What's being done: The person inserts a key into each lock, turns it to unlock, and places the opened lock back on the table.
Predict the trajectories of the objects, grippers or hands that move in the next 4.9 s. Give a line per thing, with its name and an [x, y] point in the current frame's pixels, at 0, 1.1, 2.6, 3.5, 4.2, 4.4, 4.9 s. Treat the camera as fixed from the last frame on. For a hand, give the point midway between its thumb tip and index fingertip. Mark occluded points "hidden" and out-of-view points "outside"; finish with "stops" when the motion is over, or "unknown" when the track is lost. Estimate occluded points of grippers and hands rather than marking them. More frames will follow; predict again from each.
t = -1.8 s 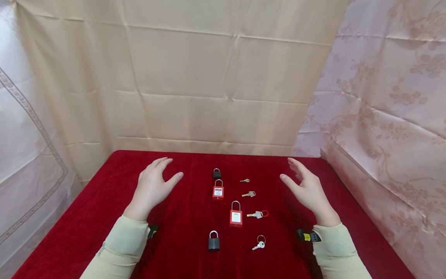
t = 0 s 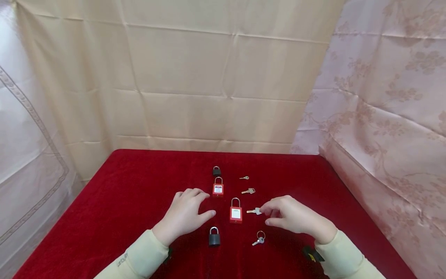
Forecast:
silver keys on a metal ring: [260, 239] [260, 240] [252, 215] [259, 190] [261, 188] stops
left hand: [212, 205] [211, 217] [205, 201] [198, 188] [205, 199] [208, 212] [212, 231]
right hand: [264, 220] [260, 242] [254, 219] [261, 193] [262, 191] stops

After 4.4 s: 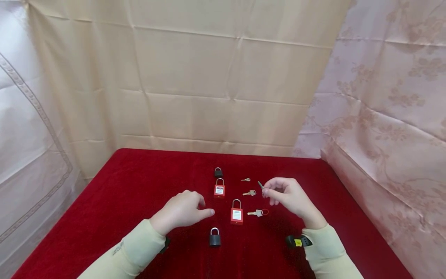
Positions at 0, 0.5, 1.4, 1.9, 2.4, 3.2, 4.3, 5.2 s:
large dark gray padlock: [215, 239] [215, 239] [215, 242] [217, 239] [219, 236] [220, 225] [214, 180] [212, 181]
left hand: [210, 212] [213, 232] [214, 239] [216, 237] [217, 238] [221, 227] [214, 180] [211, 180]

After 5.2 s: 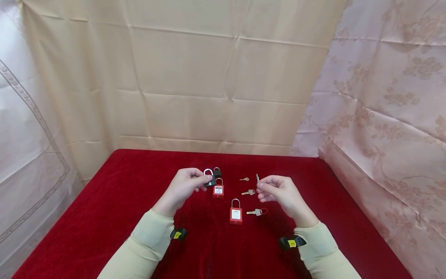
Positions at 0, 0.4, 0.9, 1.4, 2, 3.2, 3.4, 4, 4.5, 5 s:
silver keys on a metal ring: [259, 184] [245, 181] [227, 186] [218, 195] [213, 197] [215, 197] [215, 197] [216, 196] [219, 194] [221, 192]
right hand: [259, 186] [247, 183] [227, 189] [218, 198] [214, 202] [216, 199] [216, 199] [216, 198] [218, 195] [221, 193]

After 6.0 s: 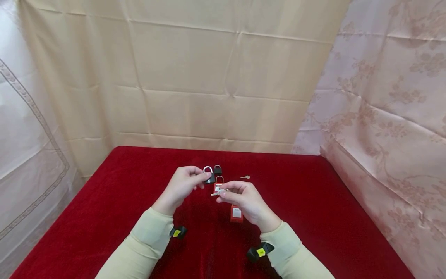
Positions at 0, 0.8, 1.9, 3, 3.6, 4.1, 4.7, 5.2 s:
left hand: [210, 177] [210, 177] [209, 175] [212, 178] [214, 179] [214, 179] [217, 182] [220, 181]
right hand: [220, 191] [223, 192] [215, 199] [215, 198] [216, 197] [216, 196] [218, 194] [219, 191]

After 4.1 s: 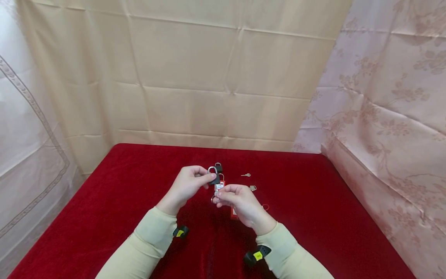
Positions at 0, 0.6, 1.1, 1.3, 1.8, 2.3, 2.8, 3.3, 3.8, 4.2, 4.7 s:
silver keys on a metal ring: [216, 193] [218, 191] [220, 189] stops
right hand: [217, 194] [218, 192] [220, 189] [220, 189] [221, 185] [222, 185] [222, 185] [221, 189] stops

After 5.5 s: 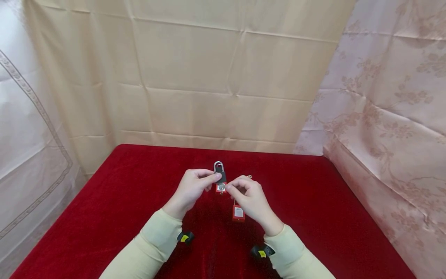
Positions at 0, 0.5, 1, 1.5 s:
right hand: [227, 189] [239, 182] [243, 166] [244, 164]

